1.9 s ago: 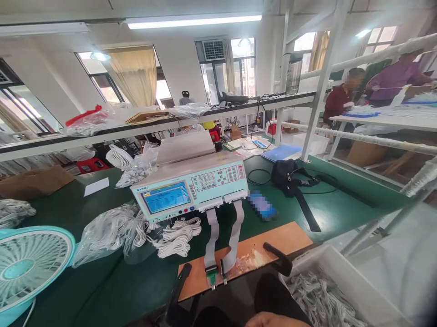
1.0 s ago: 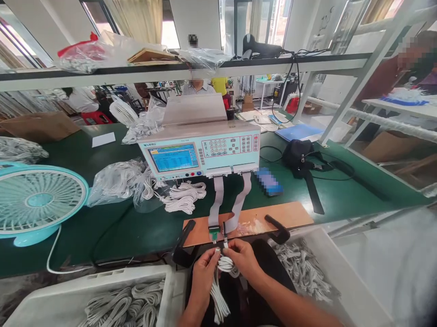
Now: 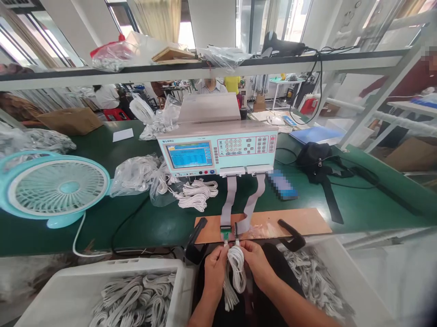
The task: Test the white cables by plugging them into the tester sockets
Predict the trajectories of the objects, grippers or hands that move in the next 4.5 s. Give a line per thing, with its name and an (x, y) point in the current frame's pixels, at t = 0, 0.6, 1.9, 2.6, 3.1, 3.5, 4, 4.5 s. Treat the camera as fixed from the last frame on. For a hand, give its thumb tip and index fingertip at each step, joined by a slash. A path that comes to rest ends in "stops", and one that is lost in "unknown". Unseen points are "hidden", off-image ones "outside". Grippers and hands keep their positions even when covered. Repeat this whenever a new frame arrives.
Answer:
coiled white cable: (229, 292) (227, 281) (259, 287) (256, 286) (244, 319) (242, 282) (240, 269) (240, 266)
left hand: (230, 247)/(233, 256) (230, 242)/(231, 254) (257, 266)/(257, 253) (248, 307)/(250, 306) (242, 313)/(250, 305) (237, 271)/(239, 269) (235, 257)/(237, 258) (229, 249)/(234, 256)
right hand: (236, 246)/(236, 252) (235, 251)/(235, 251) (256, 281)/(249, 286) (253, 279)/(248, 280) unknown

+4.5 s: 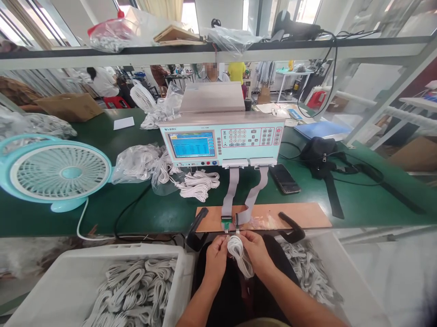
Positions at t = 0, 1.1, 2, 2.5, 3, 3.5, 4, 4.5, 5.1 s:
coiled white cable: (239, 254) (235, 253) (235, 253) (235, 257) (282, 277) hidden hidden hidden hidden
coiled white cable: hidden hidden hidden (206, 267) (219, 289) (238, 282) (249, 277) (243, 260) (242, 259)
coiled white cable: hidden hidden hidden (214, 279) (229, 297) (246, 317) (230, 290) (232, 274) (225, 271)
left hand: (229, 238)/(233, 245) outside unknown
right hand: (238, 233)/(236, 240) (234, 241)/(236, 235) (234, 240)/(234, 235) (236, 235)/(235, 242) (275, 263)/(282, 269) (248, 289)/(239, 286) (249, 257)/(247, 262) (240, 238)/(240, 247) (237, 235)/(239, 244)

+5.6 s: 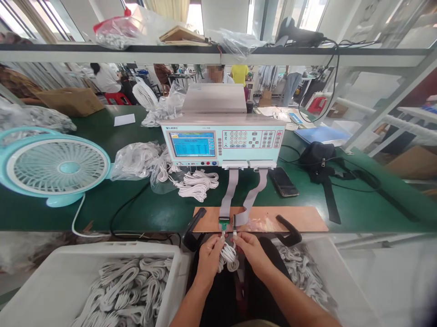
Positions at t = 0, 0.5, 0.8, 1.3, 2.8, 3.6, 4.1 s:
coiled white cable: (229, 255) (230, 256) (230, 255) (231, 254) (260, 270) hidden hidden
coiled white cable: (221, 265) (222, 266) (223, 266) (223, 265) hidden (249, 271) (239, 282)
left hand: (224, 237)/(226, 249) (224, 239)/(228, 241) (225, 239)/(227, 249) (225, 239)/(228, 243) (241, 249)/(239, 257) (236, 262)/(240, 259) (234, 259)/(235, 267)
right hand: (233, 237)/(231, 244) (234, 236)/(232, 244) (234, 237)/(233, 244) (234, 236)/(232, 244) (261, 259)/(268, 270) (257, 271)/(251, 274) (248, 267)/(238, 271)

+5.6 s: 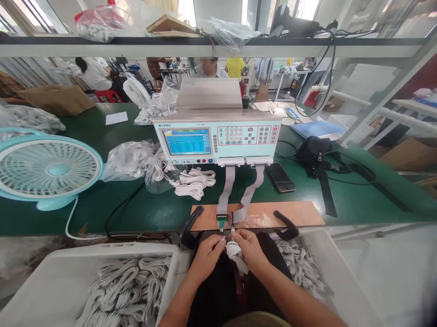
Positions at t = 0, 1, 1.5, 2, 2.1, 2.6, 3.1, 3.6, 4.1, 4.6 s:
coiled white cable: (236, 255) (226, 255) (228, 255) (227, 255) (228, 254) (236, 264) hidden hidden hidden hidden
coiled white cable: hidden hidden hidden outside (141, 322) (231, 281) (250, 293) outside (264, 311) (233, 263)
coiled white cable: hidden hidden hidden outside outside (215, 295) (227, 307) (233, 323) (234, 326) (223, 292)
left hand: (227, 242)/(229, 250) (139, 294)/(144, 288) outside outside/(75, 321) (134, 309)/(147, 273) (223, 262)/(227, 249) (251, 272)/(250, 279) (268, 282)/(265, 303) (259, 306)/(254, 309) (227, 253)/(229, 253)
right hand: (232, 233)/(232, 241) (226, 237)/(228, 236) (227, 237)/(229, 235) (229, 236)/(229, 237) (230, 234)/(229, 238) (231, 241)/(235, 250) (266, 305)/(254, 295) outside (260, 292)/(260, 299) (234, 237)/(237, 245)

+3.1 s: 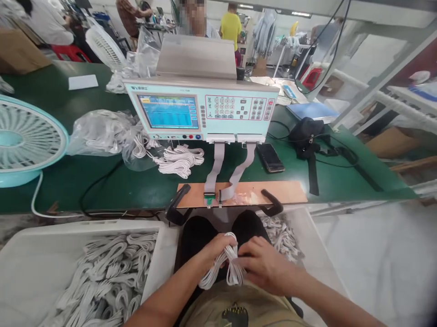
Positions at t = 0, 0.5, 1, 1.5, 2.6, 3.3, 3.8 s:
coiled white cable: (234, 261) (246, 290) (246, 274) (219, 236) (219, 227) stops
coiled white cable: (212, 272) (217, 284) (218, 287) (209, 260) (203, 238) (212, 239) hidden
left hand: (236, 243)/(235, 249) (251, 251)/(247, 268) (241, 270)/(237, 273) (213, 228)/(216, 228) (213, 212)/(214, 220) (212, 211)/(215, 213) (211, 210)/(216, 213)
right hand: (248, 270)/(237, 262) (250, 295)/(240, 297) (244, 259)/(243, 265) (222, 213)/(224, 220) (220, 208)/(220, 215) stops

